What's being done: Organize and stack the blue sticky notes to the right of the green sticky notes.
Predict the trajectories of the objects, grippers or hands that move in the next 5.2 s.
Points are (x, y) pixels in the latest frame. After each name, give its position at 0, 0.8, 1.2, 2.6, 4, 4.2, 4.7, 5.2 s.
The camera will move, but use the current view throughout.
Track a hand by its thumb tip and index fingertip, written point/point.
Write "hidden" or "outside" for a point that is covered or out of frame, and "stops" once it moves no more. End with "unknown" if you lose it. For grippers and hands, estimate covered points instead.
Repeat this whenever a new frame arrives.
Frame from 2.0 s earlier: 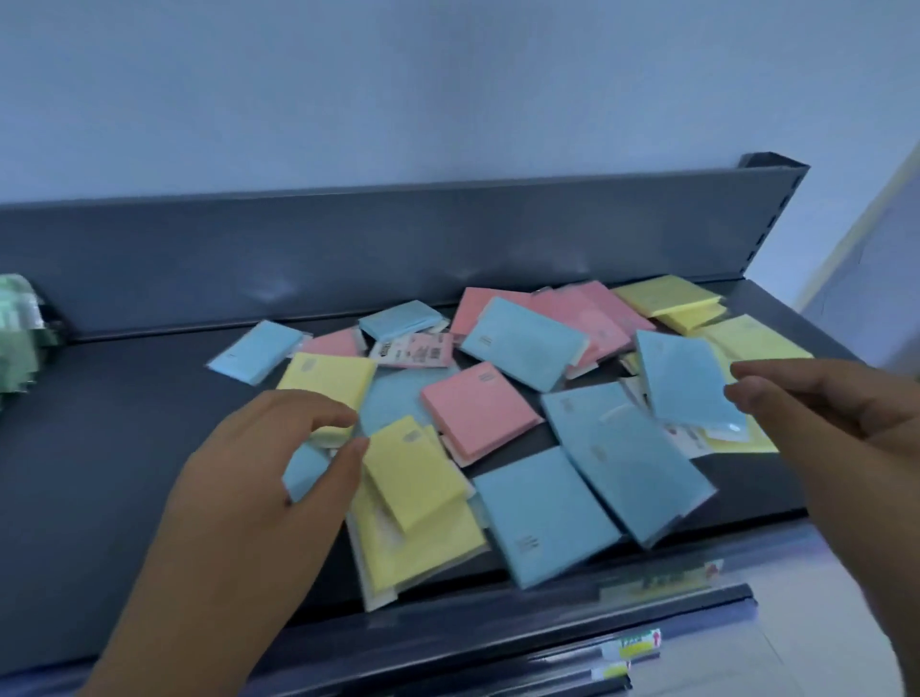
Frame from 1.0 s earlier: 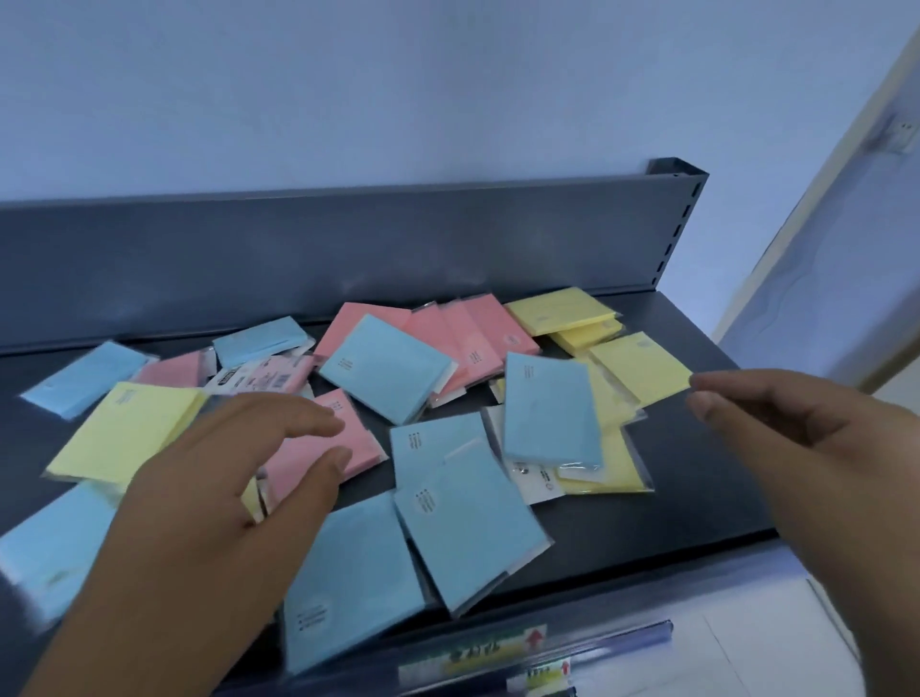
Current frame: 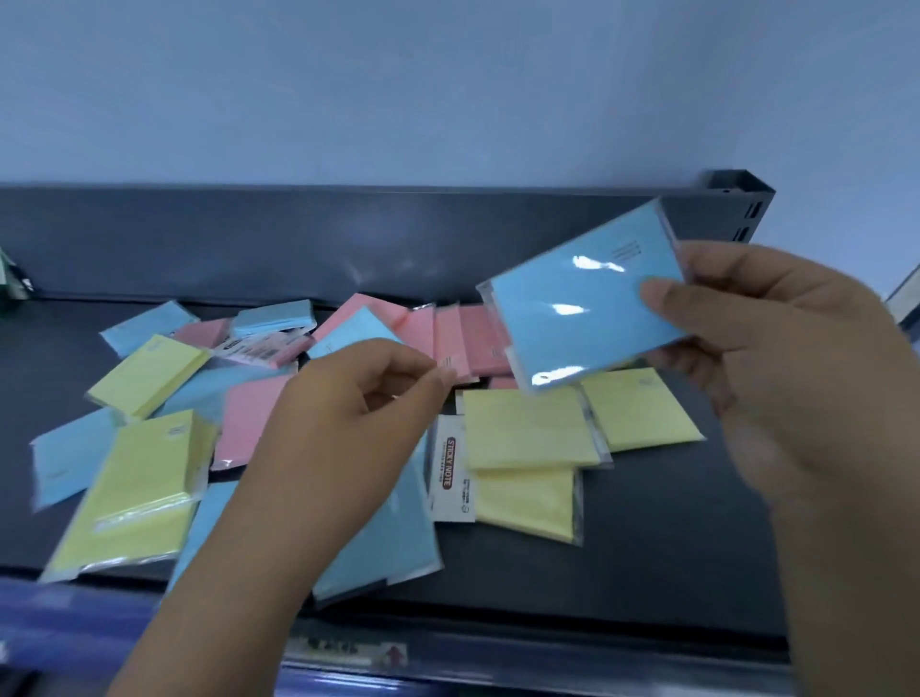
blue sticky note pack: (586, 297) outside outside (68, 276) (81, 267) stops
left hand: (446, 365)/(448, 385) outside outside outside outside outside/(15, 354) (214, 403)/(242, 384) (389, 438)/(385, 395)
right hand: (647, 287)/(652, 268) outside outside (88, 262)/(92, 250) (156, 383)/(163, 389) (139, 441)/(226, 430) (391, 529)/(411, 485) (465, 551)/(484, 508)

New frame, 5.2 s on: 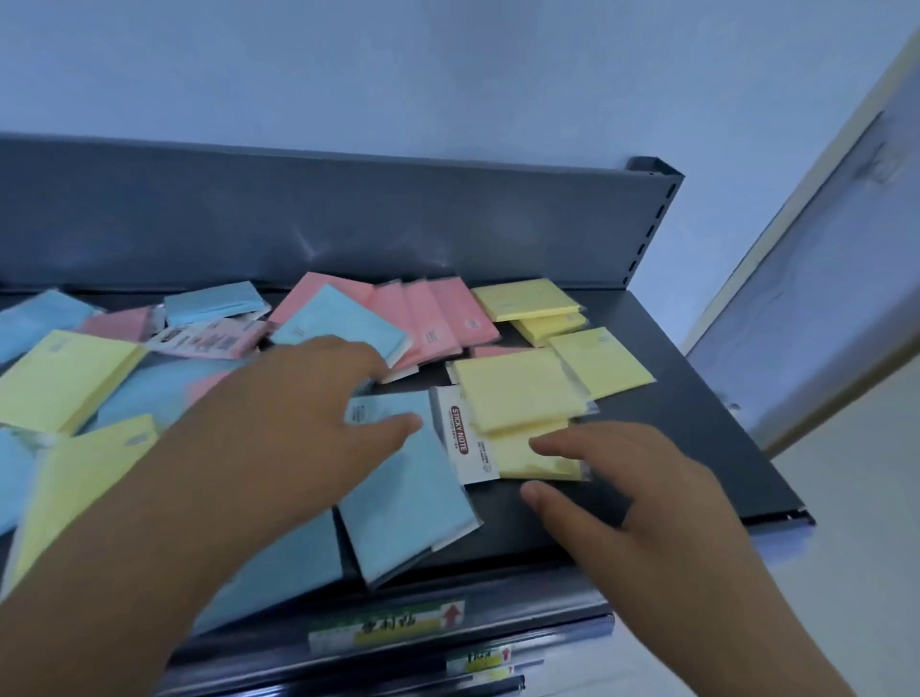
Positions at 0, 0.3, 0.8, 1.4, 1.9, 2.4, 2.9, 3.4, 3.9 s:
blue sticky note pack: (339, 325) (363, 336) (568, 258) (337, 482) (0, 447) outside outside outside outside
left hand: (430, 406)/(400, 368) (412, 353)/(346, 280) (650, 306)/(555, 164) (412, 591)/(255, 369) outside outside outside outside outside
right hand: (528, 494)/(526, 457) (644, 450)/(616, 420) (706, 394)/(674, 337) (430, 478)/(406, 480) (66, 477)/(58, 480) outside outside outside outside

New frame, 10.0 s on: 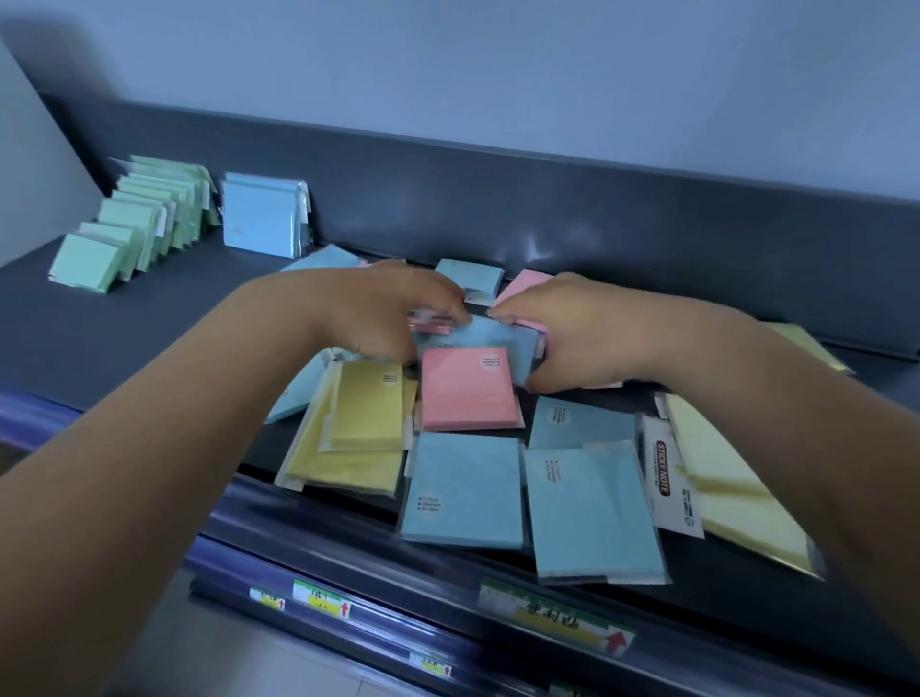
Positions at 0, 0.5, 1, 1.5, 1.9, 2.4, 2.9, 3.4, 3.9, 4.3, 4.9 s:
blue sticky note pack: (482, 342) (496, 318) (587, 237) (486, 214) (339, 232) (272, 240) (261, 233) (259, 227) (248, 229) stops
small pink sticky note pack with barcode label: (430, 319) (434, 310) (427, 301) stops
left hand: (411, 361)/(469, 327) (437, 346)/(466, 320) (545, 240)/(529, 242) (436, 227)/(422, 209) (238, 214)/(234, 181) (174, 212)/(177, 209) (185, 223)/(204, 204) (198, 212)/(212, 194) (139, 176)/(161, 170) (116, 179)/(160, 198) (319, 290)/(323, 266)
right hand: (514, 381)/(523, 356) (504, 379)/(498, 284) (624, 272)/(609, 176) (543, 195)/(541, 153) (345, 213)/(336, 198) (260, 219)/(267, 212) (262, 214)/(255, 200) (273, 210)/(278, 197) (165, 151)/(243, 134) (212, 222)/(288, 185) (478, 346)/(596, 307)

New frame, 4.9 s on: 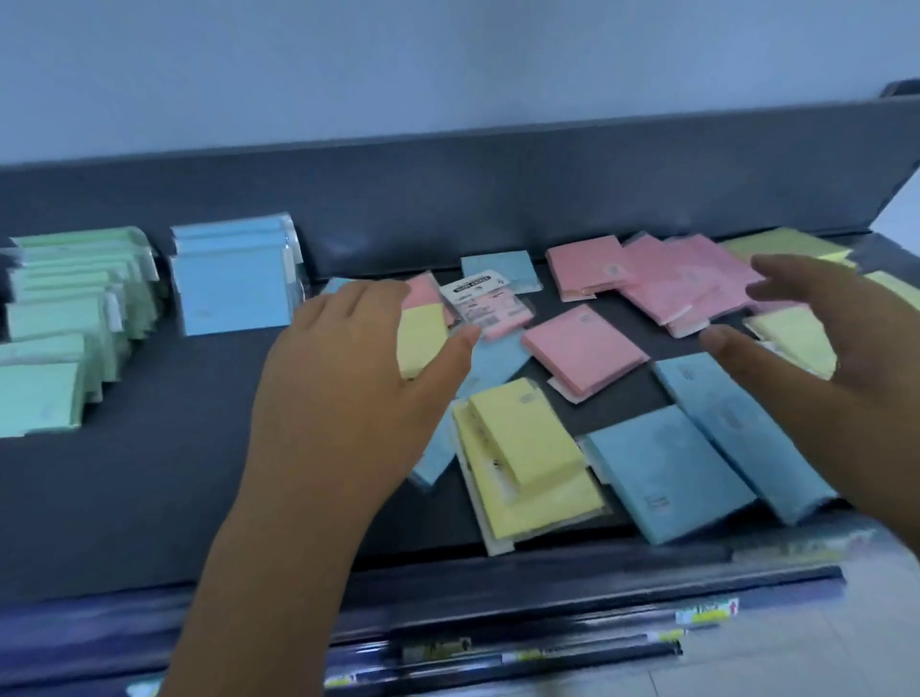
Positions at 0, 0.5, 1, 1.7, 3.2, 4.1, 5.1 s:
blue sticky note pack: (493, 362) (493, 362) (493, 362) (493, 362) (498, 352) (794, 245) (489, 252)
left hand: (466, 325)/(418, 299) (528, 345)/(479, 325) (709, 369)/(627, 340) (776, 363)/(713, 349) (566, 373)/(467, 328) (743, 266)/(736, 245) (432, 225)/(408, 142)
right hand: (724, 324)/(757, 254) (747, 312)/(734, 241) (828, 325)/(798, 268) outside/(861, 326) (805, 338)/(763, 265) (812, 228)/(801, 264) (584, 249)/(572, 218)

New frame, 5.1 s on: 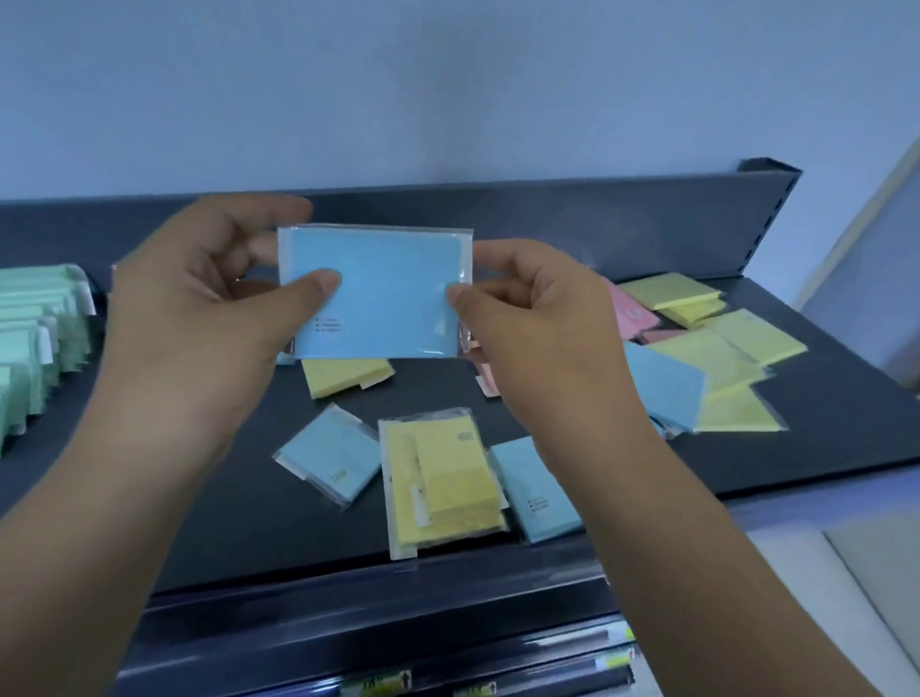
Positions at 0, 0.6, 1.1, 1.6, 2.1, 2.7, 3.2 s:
blue sticky note pack: (377, 292) (166, 348) (100, 363) (108, 344) (128, 338) (112, 381) (112, 381)
left hand: (331, 269)/(308, 205) (106, 324)/(93, 297) (55, 357)/(70, 350) (63, 327)/(64, 330) (93, 330)/(75, 310) (95, 308)/(84, 287) (316, 347)/(294, 323)
right hand: (461, 290)/(448, 266) (263, 328)/(278, 336) (203, 346)/(204, 348) (222, 341)/(227, 342) (212, 333)/(224, 335) (195, 304)/(268, 255) (432, 324)/(455, 277)

